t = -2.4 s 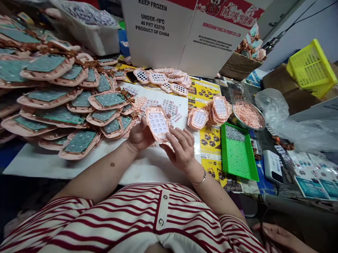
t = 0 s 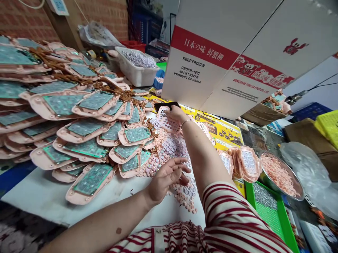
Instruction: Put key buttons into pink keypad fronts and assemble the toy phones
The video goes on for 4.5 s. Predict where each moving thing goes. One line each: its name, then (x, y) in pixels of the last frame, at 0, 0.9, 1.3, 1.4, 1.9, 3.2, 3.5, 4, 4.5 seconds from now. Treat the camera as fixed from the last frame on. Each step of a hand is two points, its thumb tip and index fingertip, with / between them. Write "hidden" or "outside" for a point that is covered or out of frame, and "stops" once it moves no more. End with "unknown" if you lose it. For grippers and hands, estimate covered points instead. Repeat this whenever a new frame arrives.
pink keypad front: hidden (176, 156) (163, 186) (165, 177) (164, 170) (175, 180) (173, 176) (166, 171) (162, 165)
pile of pink keypad fronts: (182, 125) (187, 134) stops
left hand: (182, 168)/(186, 161) (162, 147)/(183, 164) (161, 155)/(181, 169) (161, 154)/(180, 169) (155, 146)/(177, 154) (174, 207)/(182, 157) (164, 193)/(180, 157) (149, 158)/(173, 147) (144, 148)/(169, 142)
right hand: (164, 113)/(169, 111) (178, 150)/(176, 146) (169, 175)/(166, 160) (180, 176)/(178, 162) (184, 193)/(181, 182) (179, 185)/(180, 189) (176, 185)/(174, 186) (186, 192)/(186, 189) (192, 175)/(187, 169)

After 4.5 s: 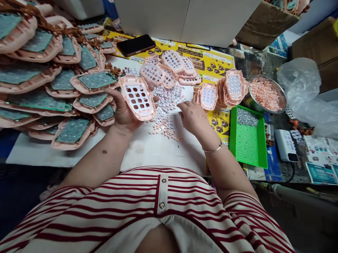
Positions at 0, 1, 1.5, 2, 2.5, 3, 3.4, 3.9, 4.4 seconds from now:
pink keypad front: (138, 98) (149, 106) (162, 124) (158, 110) (156, 110) (210, 95) (213, 96) stops
pink keypad front: hidden hidden hidden hidden hidden hidden hidden (163, 61) (151, 110)
white key button sheet: hidden (180, 112) (180, 106) (176, 102) (156, 109) (210, 93) (213, 96) stops
left hand: (100, 73)/(141, 72) (122, 85)/(157, 87) (147, 116)/(172, 108) (139, 101)/(167, 101) (136, 100)/(170, 102) (141, 89)/(166, 96) (135, 82)/(156, 90) (138, 84)/(157, 91) (132, 85)/(164, 94)
right hand: (181, 110)/(176, 108) (186, 110)/(183, 114) (179, 113)/(180, 103) (178, 112)/(174, 107) (156, 133)/(155, 116) (211, 106)/(203, 100) (172, 80)/(175, 80) (174, 77)/(168, 74) (180, 115)/(169, 111)

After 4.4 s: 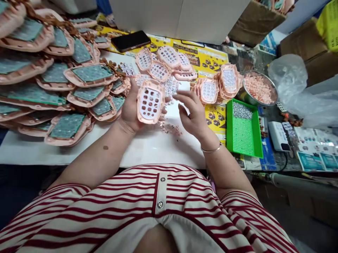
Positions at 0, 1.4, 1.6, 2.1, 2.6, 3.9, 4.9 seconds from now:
pink keypad front: (151, 103) (156, 104) (157, 104) (155, 103) (152, 100) (148, 98) (128, 85)
left hand: (130, 76)/(163, 85) (137, 81)/(165, 89) (138, 81)/(165, 89) (133, 81)/(165, 88) (131, 80)/(161, 86) (122, 78)/(153, 78) (96, 62)/(135, 67)
right hand: (179, 108)/(168, 104) (157, 115)/(155, 112) (157, 112)/(154, 112) (155, 121)/(155, 112) (149, 133)/(150, 109) (152, 132)/(150, 112) (178, 85)/(170, 80)

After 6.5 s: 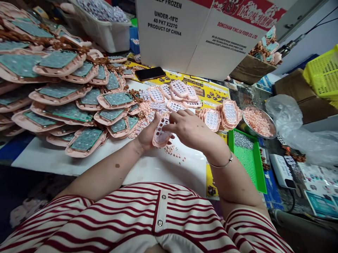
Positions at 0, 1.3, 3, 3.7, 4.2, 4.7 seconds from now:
pink keypad front: (163, 130) (163, 127) (166, 134) (213, 153) (212, 146) (212, 146)
white key button sheet: hidden (164, 126) (167, 133) (213, 152) (212, 146) (212, 146)
left hand: (154, 109)/(171, 123) (154, 109)/(175, 116) (154, 114)/(175, 120) (152, 111)/(166, 117) unknown
right hand: (171, 126)/(165, 128) (165, 140)/(158, 132) (164, 153)/(162, 143) (205, 161)/(206, 156) (192, 154)/(192, 149) (169, 156)/(169, 155)

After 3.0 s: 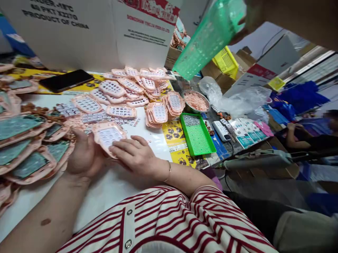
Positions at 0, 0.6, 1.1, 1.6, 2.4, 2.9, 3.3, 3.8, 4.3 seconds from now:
pink keypad front: (110, 138) (171, 136) (170, 129) stops
pink keypad front: (121, 111) (121, 111) (121, 111) (121, 111) (108, 112) (73, 122) (82, 127) (102, 130) (104, 133)
pile of pink keypad fronts: (129, 86) (129, 86) (129, 86) (129, 86) (129, 86) (129, 86) (129, 86) (131, 88) (134, 91)
white key button sheet: (110, 136) (171, 135) (169, 130) (169, 130) (169, 130) (169, 130) hidden hidden hidden
left hand: (73, 121)/(116, 119) (65, 119)/(103, 119) unknown
right hand: (116, 159)/(110, 149) (167, 146)/(167, 141) (152, 144)/(151, 140) (126, 158)/(126, 157) (118, 119)/(116, 120) (85, 141)/(79, 131) (114, 65)/(109, 57) unknown

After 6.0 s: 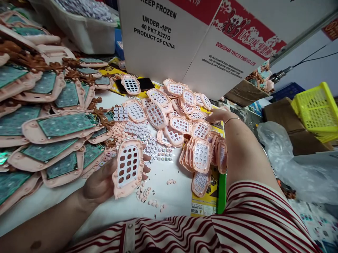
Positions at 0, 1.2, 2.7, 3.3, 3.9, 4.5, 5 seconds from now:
pink keypad front: (128, 167) (96, 145) (105, 159) (123, 196) (123, 177) (121, 171) (124, 176)
pile of pink keypad fronts: (182, 112) (176, 107) stops
pink keypad front: (173, 136) hidden (161, 151) stops
left hand: (115, 157)/(139, 144) (65, 127)/(111, 127) (85, 166)/(122, 133) (118, 174)/(134, 175) (118, 155)/(143, 158) (95, 147)/(137, 150) (93, 149)/(142, 155)

